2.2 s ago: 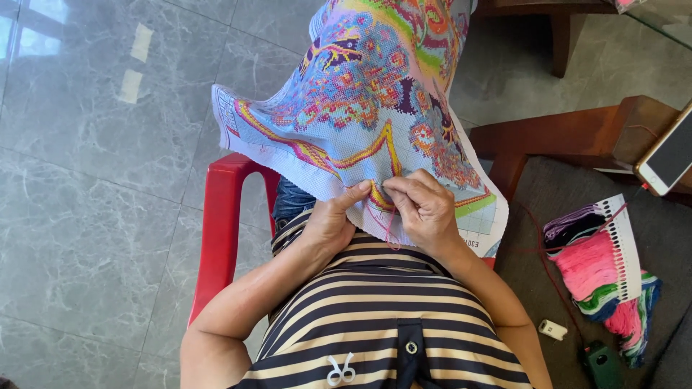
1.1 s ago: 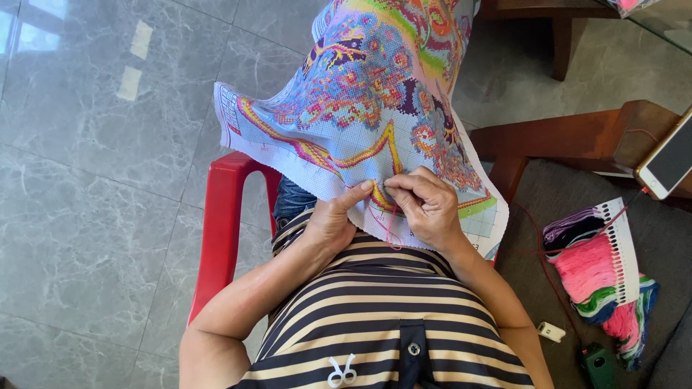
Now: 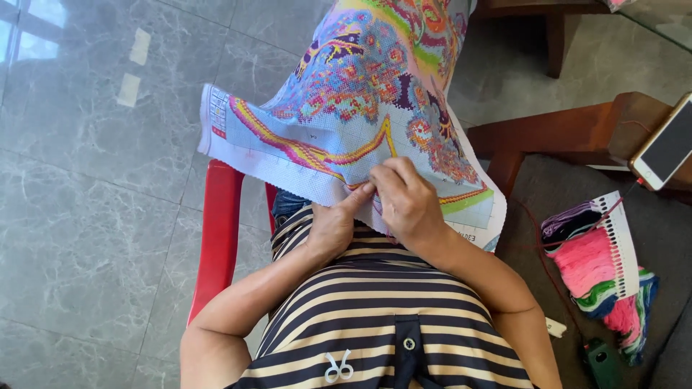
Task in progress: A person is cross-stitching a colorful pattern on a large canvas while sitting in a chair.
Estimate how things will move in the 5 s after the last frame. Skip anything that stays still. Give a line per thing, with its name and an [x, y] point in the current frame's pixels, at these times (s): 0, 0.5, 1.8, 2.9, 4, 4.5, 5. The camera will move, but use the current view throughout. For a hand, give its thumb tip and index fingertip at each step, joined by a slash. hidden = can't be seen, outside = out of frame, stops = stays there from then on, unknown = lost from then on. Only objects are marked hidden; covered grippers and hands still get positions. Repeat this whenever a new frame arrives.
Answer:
needle with pink thread: [371, 180] [382, 152] [385, 181] [385, 181] [392, 181] stops
left hand: [386, 174]/[367, 167] [378, 180]/[366, 156] [383, 180]/[369, 153] [383, 179]/[370, 153] [387, 171]/[375, 151] [386, 179]/[383, 170] [386, 180]/[381, 167]
right hand: [378, 174]/[371, 176] [389, 158]/[381, 150] [397, 186]/[387, 179] [398, 185]/[387, 180] [391, 186]/[394, 181] stops

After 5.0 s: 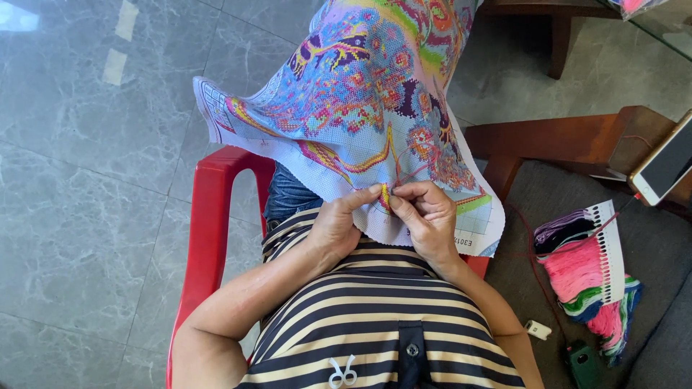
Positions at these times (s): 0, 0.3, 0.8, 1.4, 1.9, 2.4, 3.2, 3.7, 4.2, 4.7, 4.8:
needle with pink thread: [389, 192] [390, 192] [392, 192] [377, 193] [480, 77] [434, 140] [485, 380] [408, 224] [383, 193] stops
left hand: [383, 190]/[378, 174] [385, 189]/[378, 169] [388, 186]/[378, 159] [374, 201]/[371, 178] [373, 201]/[364, 171] [385, 200]/[374, 166] [377, 188]/[366, 163] stops
right hand: [391, 198]/[395, 190] [390, 196]/[396, 189] [396, 196]/[397, 191] [383, 184]/[381, 187] [548, 29]/[558, 22] [471, 139]/[450, 127] [450, 238]/[440, 258] [428, 230]/[407, 236] [397, 198]/[388, 192] stops

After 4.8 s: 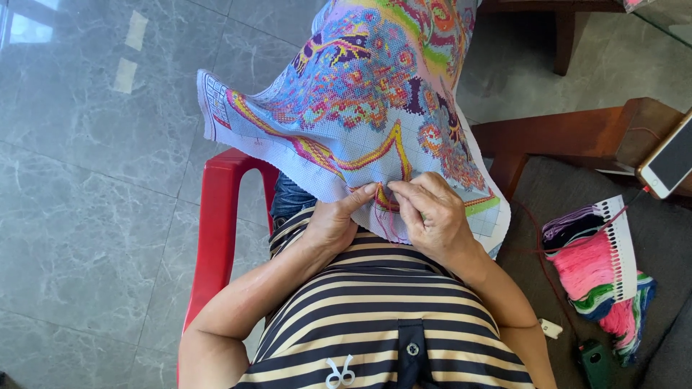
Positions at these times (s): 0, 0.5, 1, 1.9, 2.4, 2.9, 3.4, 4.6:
left hand: [383, 184]/[372, 157] [386, 185]/[372, 158] [381, 187]/[379, 174] [381, 180]/[381, 170] [380, 180]/[382, 172] [385, 182]/[384, 168] [389, 193]/[380, 168] [379, 185]/[371, 160]
right hand: [401, 191]/[389, 186] [401, 190]/[387, 187] [398, 186]/[391, 185] [395, 184]/[389, 183] [395, 185]/[389, 184] [388, 185]/[388, 180] [383, 180]/[379, 181] [402, 185]/[388, 186]

